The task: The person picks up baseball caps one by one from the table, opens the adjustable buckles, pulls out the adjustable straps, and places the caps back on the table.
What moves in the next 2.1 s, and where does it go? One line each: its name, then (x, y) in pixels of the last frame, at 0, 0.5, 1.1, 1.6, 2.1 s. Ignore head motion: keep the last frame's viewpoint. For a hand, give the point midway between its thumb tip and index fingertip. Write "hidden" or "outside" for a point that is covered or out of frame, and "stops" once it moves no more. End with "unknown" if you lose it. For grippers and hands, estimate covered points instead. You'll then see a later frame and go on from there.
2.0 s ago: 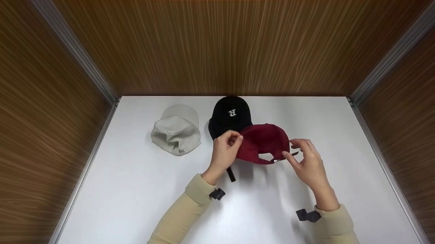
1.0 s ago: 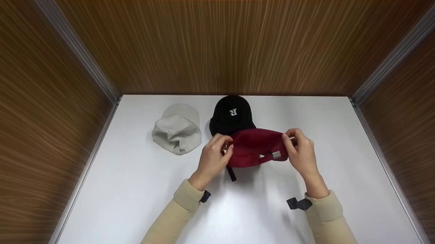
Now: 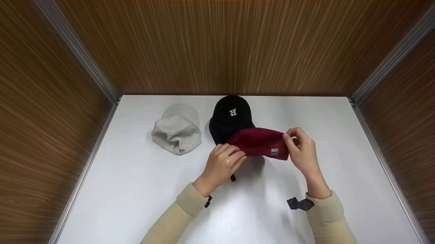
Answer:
burgundy baseball cap: (257, 142) (255, 141) (243, 146) (251, 169) (251, 175)
left hand: (249, 154) (248, 144) (243, 139) (243, 144) (242, 145)
right hand: (289, 134) (293, 133) (270, 136) (268, 147) (275, 159)

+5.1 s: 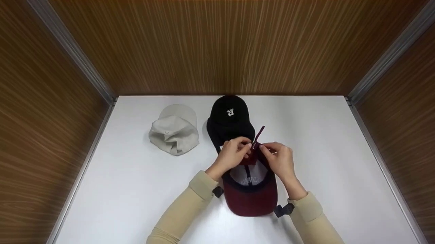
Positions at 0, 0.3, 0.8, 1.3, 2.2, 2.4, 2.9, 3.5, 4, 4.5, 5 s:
left hand: (255, 142) (255, 141) (254, 142) (249, 144) (253, 158) (252, 160) (254, 157) (248, 156) (243, 152) (239, 148) (238, 155)

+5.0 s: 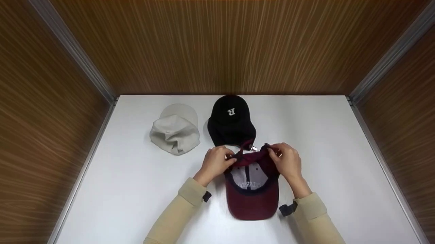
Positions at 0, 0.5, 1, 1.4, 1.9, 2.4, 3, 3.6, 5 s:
burgundy baseball cap: (251, 184) (252, 181) (252, 181) (253, 181) (252, 181) (254, 181) (260, 173) (269, 156) (285, 129)
left hand: (239, 155) (235, 147) (236, 146) (237, 145) (238, 144) (241, 143) (246, 139) (249, 130) (263, 137)
right hand: (274, 147) (279, 151) (281, 163) (280, 171) (280, 176) (282, 178) (289, 173) (298, 160) (314, 142)

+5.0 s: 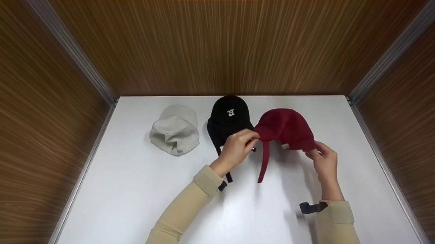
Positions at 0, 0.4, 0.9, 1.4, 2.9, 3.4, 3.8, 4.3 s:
burgundy baseball cap: (284, 129) (284, 133) (285, 143) (283, 141) (278, 133) (280, 129) (280, 124) (280, 120)
left hand: (262, 137) (263, 143) (266, 151) (265, 156) (276, 170) (275, 167) (272, 166) (260, 159)
right hand: (314, 142) (313, 143) (316, 147) (316, 145) (295, 136) (297, 130) (298, 125) (296, 119)

